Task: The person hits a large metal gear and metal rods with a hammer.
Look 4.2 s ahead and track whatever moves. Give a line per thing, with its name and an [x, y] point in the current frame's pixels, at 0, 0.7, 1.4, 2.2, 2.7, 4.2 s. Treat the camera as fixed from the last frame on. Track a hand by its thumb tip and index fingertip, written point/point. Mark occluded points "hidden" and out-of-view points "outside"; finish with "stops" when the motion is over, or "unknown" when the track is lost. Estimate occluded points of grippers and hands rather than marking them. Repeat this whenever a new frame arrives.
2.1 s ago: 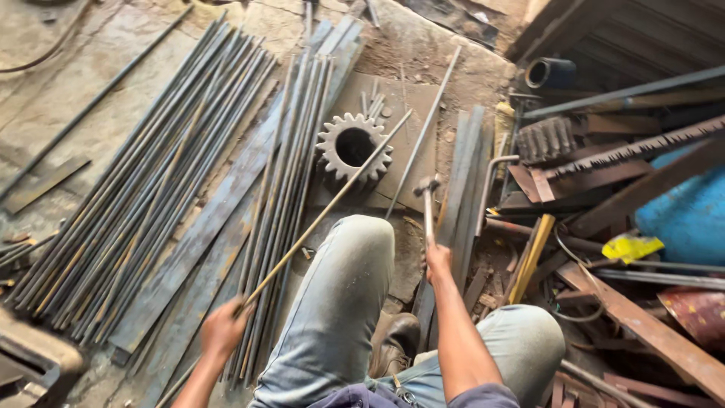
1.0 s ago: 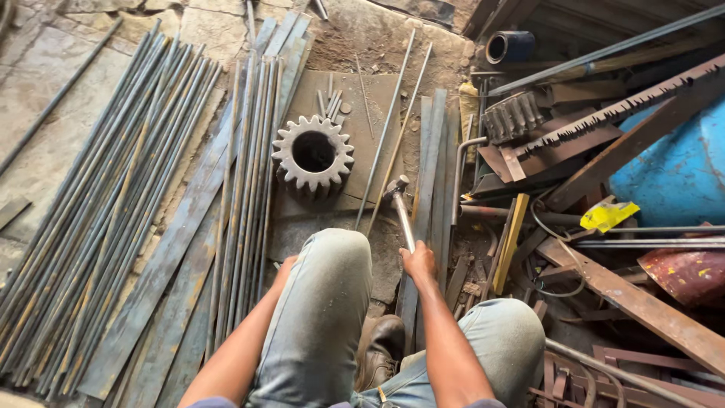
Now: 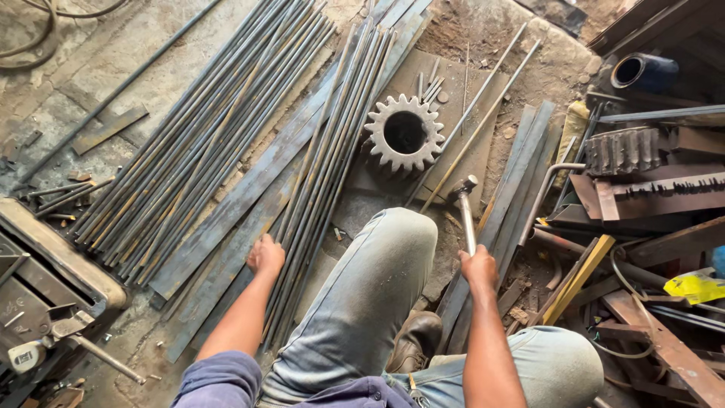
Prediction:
metal hammer: [467, 216] [467, 219] [467, 220] [465, 230] [464, 237] [452, 154]
grey thin metal rod: [304, 170] [290, 188] [406, 158] [554, 123] [507, 125] [407, 148]
left hand: [280, 243]/[270, 239] [268, 240]/[266, 243] [374, 206]/[369, 211] [541, 161]/[570, 176] [473, 165]/[492, 170] [349, 215]/[344, 218]
right hand: [460, 252]/[475, 254] [457, 252]/[472, 253] [455, 252]/[470, 255] [455, 254]/[470, 253] [444, 254]/[449, 260] [460, 195]/[452, 201]

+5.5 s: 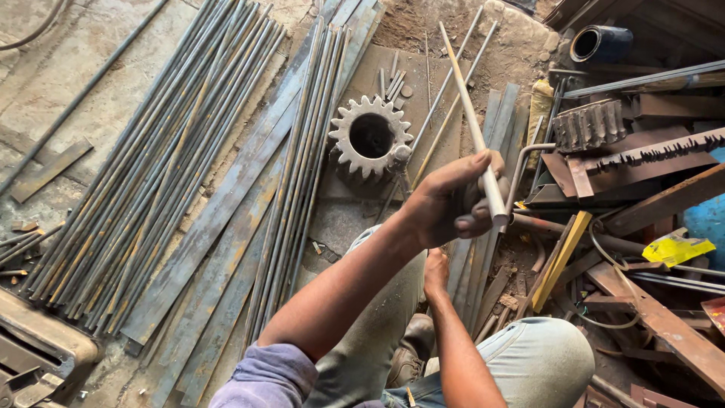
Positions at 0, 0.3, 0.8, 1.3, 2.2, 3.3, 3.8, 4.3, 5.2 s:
metal hammer: [406, 184] [406, 182] [448, 168] [409, 167] [402, 191] [403, 189] [418, 193] [468, 147] [409, 202]
grey thin metal rod: [475, 130] [468, 134] [359, 177] [370, 161] [349, 196] [472, 163] [395, 188] [351, 186] [385, 213]
left hand: [477, 156]/[495, 178] [463, 163]/[489, 175] [329, 239]/[330, 256] [330, 235]/[330, 246] [299, 291]/[302, 303] [469, 184]/[489, 198] [388, 192]/[396, 212] [307, 273]/[304, 273] [372, 230]/[379, 249]
right hand: [420, 251]/[423, 254] [418, 248]/[420, 242] [445, 225]/[433, 238] [416, 205]/[413, 220] [408, 232]/[406, 242] [417, 243]/[429, 233] [418, 245]/[416, 253] [451, 211]/[433, 215] [414, 248]/[419, 245]

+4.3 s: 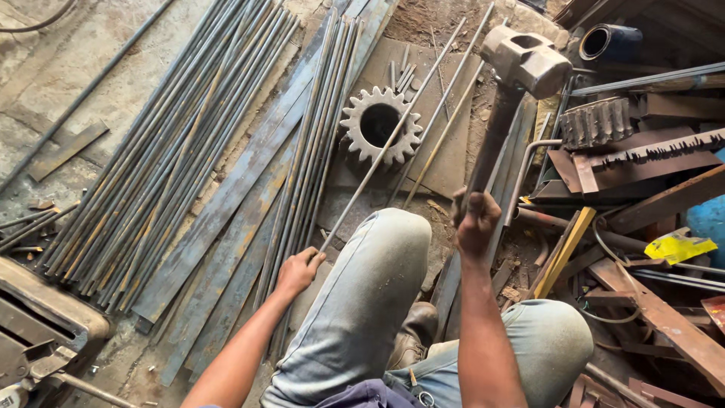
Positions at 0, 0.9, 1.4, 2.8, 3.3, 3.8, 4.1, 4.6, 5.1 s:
metal hammer: [495, 136] [425, 192] [422, 178] [441, 137] [418, 154] [417, 143] [435, 102] [427, 174] [425, 181]
grey thin metal rod: [369, 173] [412, 196] [507, 187] [318, 214] [283, 235] [265, 248] [263, 245] [294, 225] [366, 178]
left hand: [323, 256]/[319, 256] [399, 211]/[404, 230] [491, 165]/[516, 187] [287, 248]/[284, 244] [234, 283]/[231, 277] [218, 300]/[213, 293] [209, 307]/[204, 300] [243, 289]/[240, 284] [353, 220]/[347, 229]
right hand: [474, 199]/[454, 203] [428, 238]/[432, 235] [432, 234]/[439, 225] [445, 190]/[437, 205] [433, 191]/[430, 208] [428, 180]/[425, 198] [437, 158]/[428, 171] [432, 210]/[434, 217] [434, 221]/[435, 234]

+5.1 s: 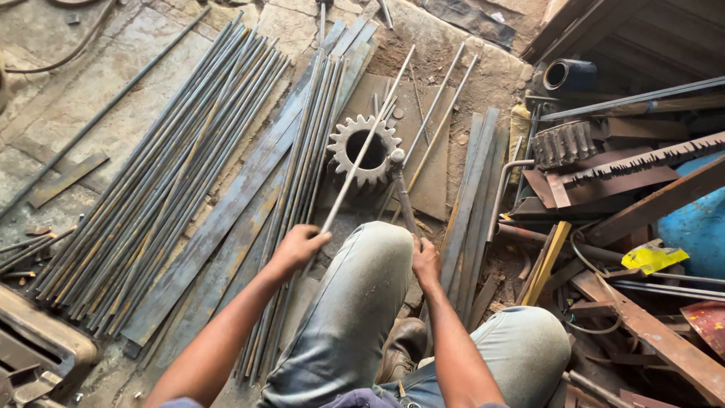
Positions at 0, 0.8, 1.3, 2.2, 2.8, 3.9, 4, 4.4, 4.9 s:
metal hammer: [403, 196] [399, 188] [402, 177] [417, 156] [426, 151] [407, 195] [401, 181] [403, 187] [401, 177]
grey thin metal rod: [342, 195] [452, 121] [417, 140] [382, 117] [389, 100] [412, 122] [435, 113] [473, 84] [448, 94]
left hand: [332, 236]/[328, 245] [452, 154]/[475, 173] [399, 187]/[418, 197] [358, 184]/[351, 194] [363, 167]/[354, 172] [385, 194]/[390, 213] [426, 171]/[430, 191] [477, 126]/[493, 149] [440, 146]/[461, 159]
right hand: [414, 233]/[416, 246] [406, 245]/[416, 237] [406, 243]/[411, 242] [426, 205]/[422, 218] [428, 194]/[423, 206] [413, 231]/[417, 245] [415, 236]/[419, 246] [425, 241]/[424, 241] [412, 247]/[416, 252]

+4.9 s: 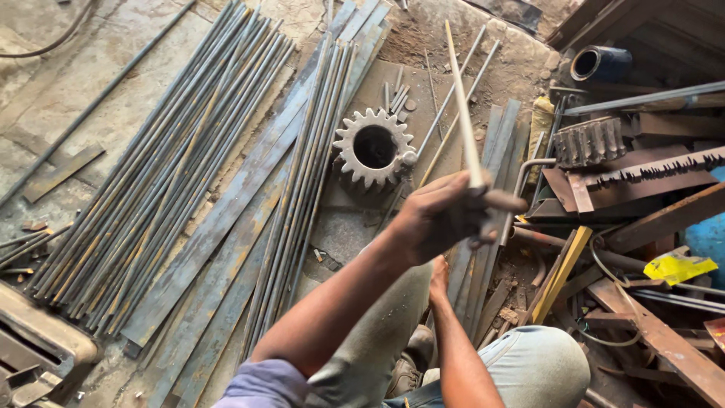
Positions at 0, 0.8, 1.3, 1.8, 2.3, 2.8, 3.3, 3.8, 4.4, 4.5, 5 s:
metal hammer: [408, 185] [475, 161] [414, 191] [406, 204] [402, 195] [400, 192] [442, 168] [417, 187] [410, 206] [404, 192] [405, 195]
grey thin metal rod: [466, 119] [400, 116] [396, 123] [423, 154] [495, 117] [482, 127] [398, 139] [405, 140] [399, 173] [423, 169] [489, 143]
left hand: [453, 176]/[476, 192] [359, 191]/[360, 205] [348, 208]/[350, 224] [394, 218]/[406, 237] [496, 162]/[509, 184] [475, 162]/[499, 184] [346, 228]/[345, 242] [357, 213]/[358, 231] [371, 228]/[372, 245] [408, 208]/[414, 225] [485, 158]/[505, 179]
right hand: [416, 259]/[420, 264] [451, 218]/[440, 223] [421, 231]/[421, 246] [414, 245]/[415, 251] [424, 249]/[426, 244] [413, 254]/[413, 261] [443, 228]/[431, 239] [423, 227]/[423, 243] [413, 252]/[416, 258] [414, 254]/[418, 259] [420, 258]/[420, 264]

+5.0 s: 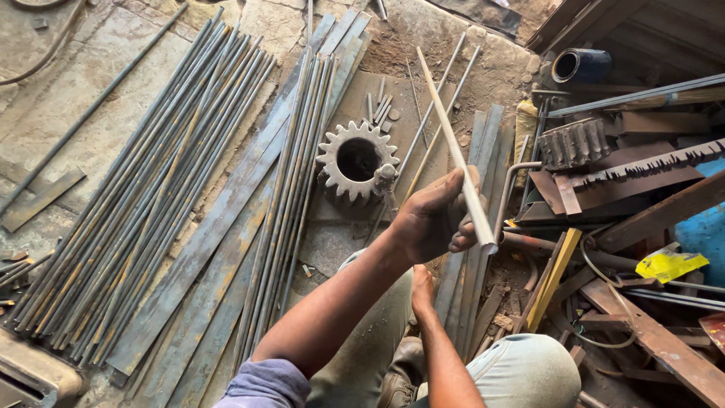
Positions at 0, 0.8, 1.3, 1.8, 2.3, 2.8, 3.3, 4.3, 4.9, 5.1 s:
metal hammer: [392, 204] [419, 200] [422, 171] [400, 213] [396, 213] [393, 215] [423, 191] [399, 213] [394, 207] [393, 208]
grey thin metal rod: [458, 156] [349, 211] [349, 214] [346, 222] [457, 194] [459, 189] [344, 220] [362, 213] [457, 184] [455, 183]
left hand: [455, 171]/[475, 191] [341, 247]/[339, 256] [321, 283]/[314, 277] [326, 263]/[330, 273] [452, 204]/[474, 221] [453, 193]/[475, 223] [323, 258]/[325, 272] [354, 234]/[357, 250] [445, 177]/[466, 195] [441, 167]/[468, 187]
right hand: [410, 267]/[411, 273] [422, 250]/[416, 266] [417, 222]/[414, 234] [403, 261]/[408, 266] [409, 267]/[417, 259] [404, 265]/[417, 249] [432, 244]/[420, 263] [404, 266]/[407, 266] [409, 265]/[411, 266] [409, 267]/[412, 267]

